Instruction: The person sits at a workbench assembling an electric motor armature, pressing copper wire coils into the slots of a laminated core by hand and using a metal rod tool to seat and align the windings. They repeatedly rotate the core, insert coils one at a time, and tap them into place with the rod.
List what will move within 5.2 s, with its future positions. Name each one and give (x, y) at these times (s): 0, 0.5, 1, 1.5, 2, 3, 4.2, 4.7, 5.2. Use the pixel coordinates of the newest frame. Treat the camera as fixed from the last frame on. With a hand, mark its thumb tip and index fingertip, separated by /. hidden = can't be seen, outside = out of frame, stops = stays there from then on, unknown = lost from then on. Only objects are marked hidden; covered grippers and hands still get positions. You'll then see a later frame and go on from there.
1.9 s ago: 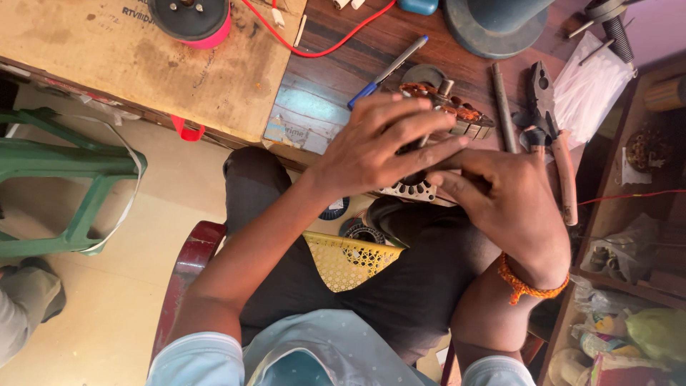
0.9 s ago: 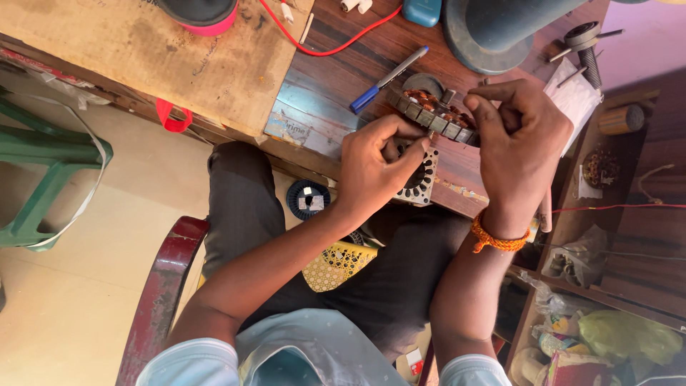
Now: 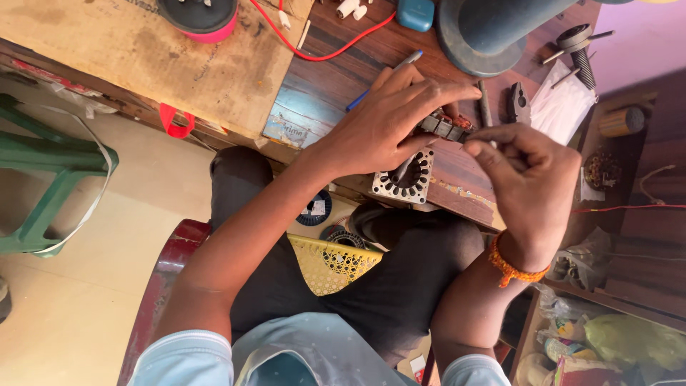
left hand: (436, 148)/(472, 89) (420, 161)/(449, 151) (429, 161)/(429, 150) (423, 139)/(424, 140) (408, 162)/(420, 138) (424, 141)/(471, 123) (427, 140)/(421, 137) (430, 123)/(482, 80) (431, 141)/(467, 105)
right hand: (470, 142)/(478, 134) (440, 187)/(442, 174) (463, 126)/(468, 120) (458, 92)/(463, 90) (485, 93)/(496, 90) (425, 174)/(421, 163) (476, 94)/(481, 96) (477, 126)/(483, 129) (461, 139)/(469, 138)

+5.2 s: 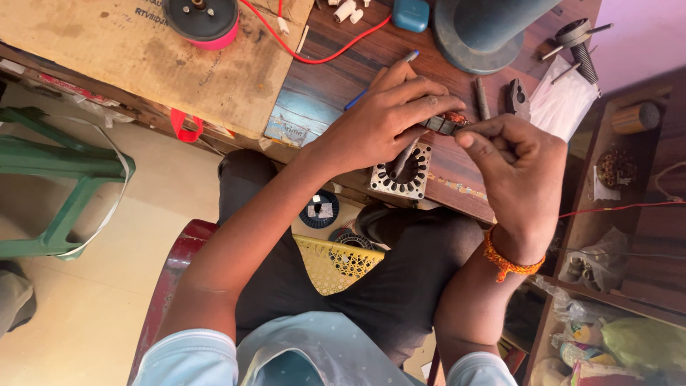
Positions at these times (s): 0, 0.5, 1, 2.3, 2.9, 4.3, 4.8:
round motor core with copper coils on a shaft: (439, 123) (433, 111) (433, 111) (438, 120) (431, 112) (436, 120) (427, 116)
left hand: (430, 138)/(462, 102) (427, 156)/(451, 141) (421, 156)/(410, 147) (434, 135)/(471, 79) (424, 172)/(433, 158) (429, 130)/(467, 70) (427, 139)/(456, 111)
right hand: (458, 135)/(467, 134) (432, 172)/(446, 181) (463, 141)/(473, 127) (464, 130)/(474, 125) (425, 199)/(421, 189) (497, 105)/(502, 99) (436, 163)/(436, 150)

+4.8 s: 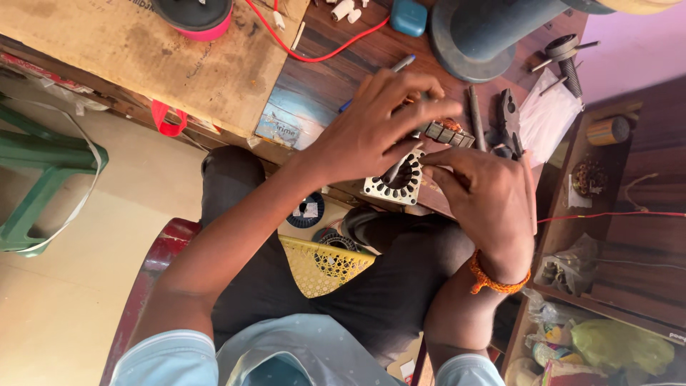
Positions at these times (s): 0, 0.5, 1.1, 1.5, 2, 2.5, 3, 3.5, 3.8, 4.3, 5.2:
round motor core with copper coils on a shaft: (439, 130) (439, 130) (439, 130) (439, 130) (432, 129) (422, 119) (422, 119) (422, 119) (422, 119) (429, 127) (435, 129)
left hand: (421, 145)/(453, 119) (410, 162)/(407, 154) (420, 165)/(409, 160) (424, 165)/(429, 154) (425, 151)/(464, 74) (406, 163)/(421, 147) (411, 148)/(402, 149) (411, 142)/(402, 138) (426, 163)/(443, 152) (424, 148)/(458, 79) (431, 158)/(452, 104)
right hand: (430, 170)/(430, 156) (459, 170)/(456, 156) (446, 106)/(447, 103) (469, 92)/(476, 89) (458, 147)/(464, 140) (415, 177)/(416, 164) (438, 96)/(450, 93) (454, 88)/(458, 88) (479, 85)/(484, 86) (453, 150)/(459, 143) (468, 116)/(474, 118)

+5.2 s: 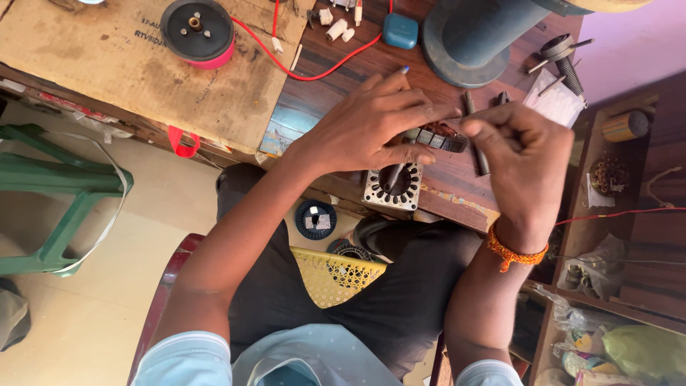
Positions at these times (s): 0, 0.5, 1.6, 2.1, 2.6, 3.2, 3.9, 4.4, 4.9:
round motor core with copper coils on a shaft: (432, 136) (428, 134) (430, 131) (430, 131) (425, 130) (421, 131) stops
left hand: (431, 164)/(448, 111) (444, 114)/(419, 116) (429, 152)/(444, 119) (403, 172)/(434, 161) (433, 110)/(444, 101) (426, 119)/(451, 88) (424, 117)/(436, 103) (385, 160)/(425, 144) (384, 161)/(420, 147)
right hand: (465, 122)/(472, 122) (452, 150)/(457, 146) (463, 163)/(475, 152) (470, 176)/(476, 175) (480, 166)/(495, 152) (442, 189)/(443, 179) (410, 209)/(407, 204) (403, 206)/(395, 196) (428, 177)/(429, 165)

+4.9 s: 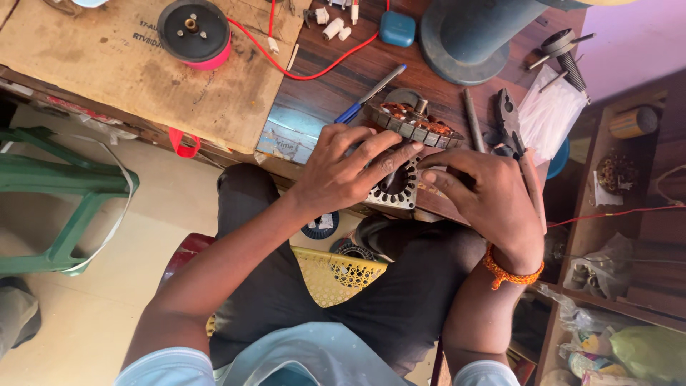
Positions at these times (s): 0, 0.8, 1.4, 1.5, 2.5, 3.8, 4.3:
left hand: (383, 160)/(418, 146) (382, 187)/(401, 167) (413, 152)/(443, 115) (410, 148)/(431, 120) (412, 145)/(421, 115) (396, 153)/(420, 113) (397, 171)/(407, 157)
right hand: (426, 176)/(427, 164) (421, 180)/(422, 159) (426, 166)/(430, 160) (425, 167)/(428, 162) (424, 152)/(422, 156) (421, 157)/(426, 152) (419, 183)/(421, 173)

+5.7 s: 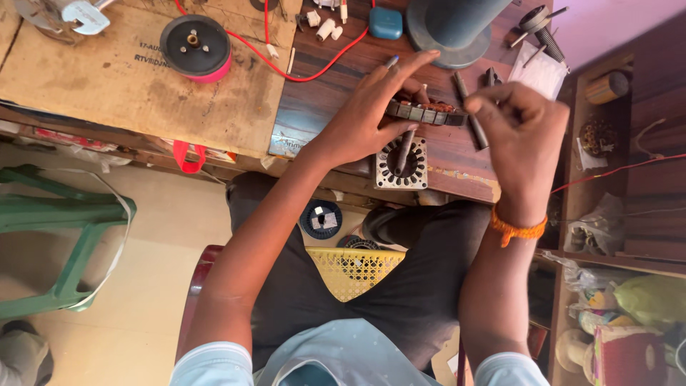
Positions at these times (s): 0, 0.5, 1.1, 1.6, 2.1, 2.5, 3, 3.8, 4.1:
round motor core with copper coils on a shaft: (422, 113) (420, 110) (431, 108) (428, 108) (411, 108) (407, 109) stops
left hand: (415, 127)/(432, 52) (415, 128)/(438, 44) (408, 129)/(429, 100) (445, 85)/(449, 73) (411, 98)/(417, 90) (407, 100)/(417, 83) (409, 105)/(402, 76) (411, 105)/(414, 81) (415, 104)/(416, 81)
right hand: (469, 100)/(475, 100) (452, 135)/(451, 130) (405, 164)/(402, 156) (450, 119)/(455, 120) (454, 127)/(457, 125) (437, 132)/(443, 131) (446, 138)/(450, 134) (443, 150)/(445, 142) (424, 166)/(420, 156)

